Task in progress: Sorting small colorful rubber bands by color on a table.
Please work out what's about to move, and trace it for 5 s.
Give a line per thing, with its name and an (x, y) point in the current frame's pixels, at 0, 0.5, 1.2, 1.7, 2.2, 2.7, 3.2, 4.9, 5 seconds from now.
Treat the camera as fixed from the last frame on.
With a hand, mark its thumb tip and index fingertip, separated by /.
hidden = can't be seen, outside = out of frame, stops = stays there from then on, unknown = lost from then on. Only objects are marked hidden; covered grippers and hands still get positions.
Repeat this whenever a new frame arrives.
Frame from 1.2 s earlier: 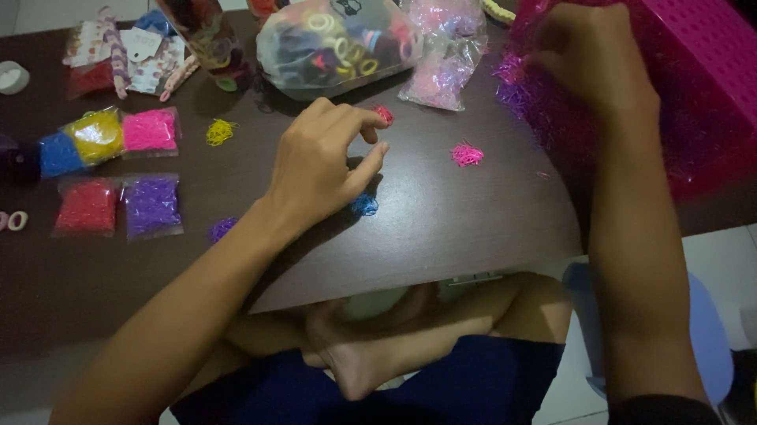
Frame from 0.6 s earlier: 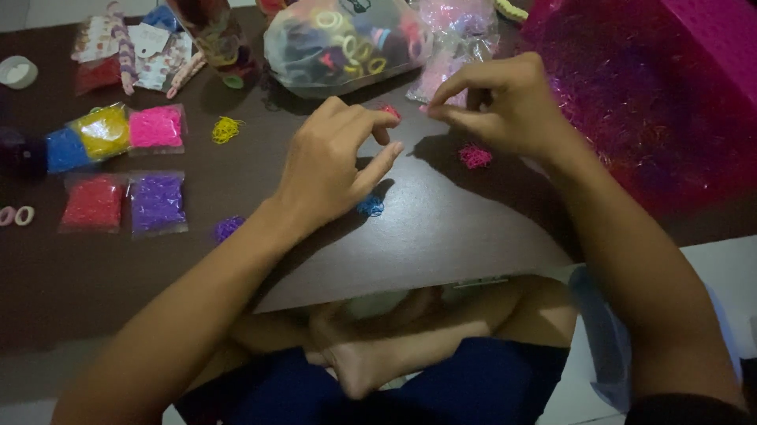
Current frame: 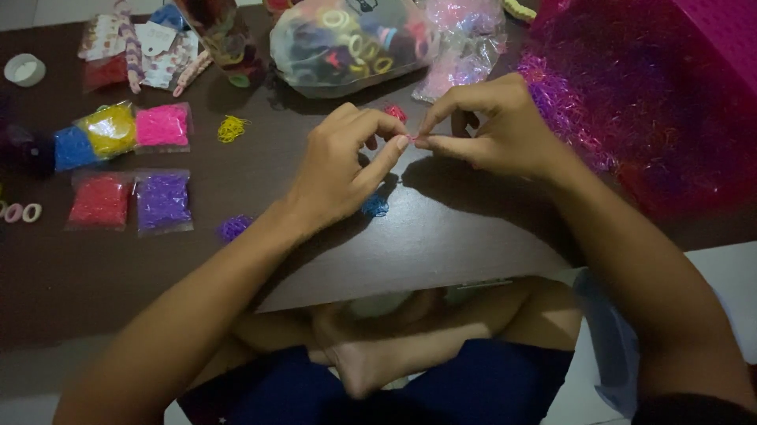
small pink rubber band: (412, 139) (412, 146) (410, 137) (401, 140) (403, 140) (409, 146) (482, 138) hidden hidden
right hand: (424, 146)/(428, 132) (420, 147)/(420, 140) (425, 138)/(430, 138) (481, 89)/(478, 82) (548, 54)/(541, 37) (418, 152)/(416, 144) (495, 133)/(483, 120) (546, 85)/(528, 67) (532, 93)/(527, 73)

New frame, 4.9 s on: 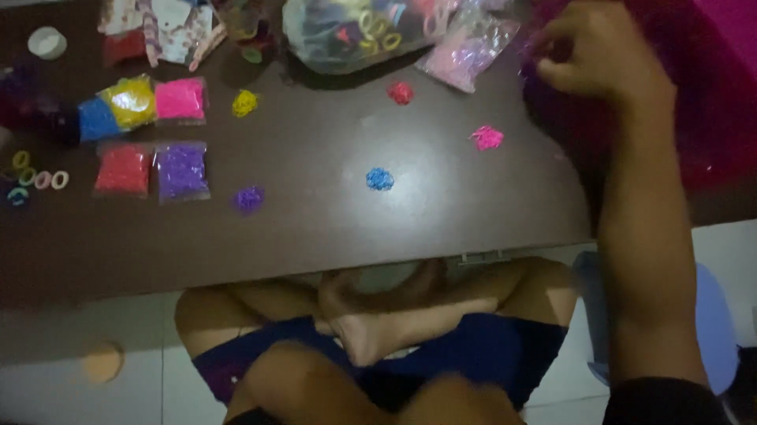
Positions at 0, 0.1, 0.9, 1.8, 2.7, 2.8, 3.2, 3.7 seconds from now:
right hand: (554, 66)/(537, 46) (540, 74)/(536, 53) (546, 48)/(544, 32) (370, 173)/(371, 169) (569, 153)/(577, 118) (574, 156)/(577, 126) (552, 136)/(559, 128) (558, 132)/(562, 136)

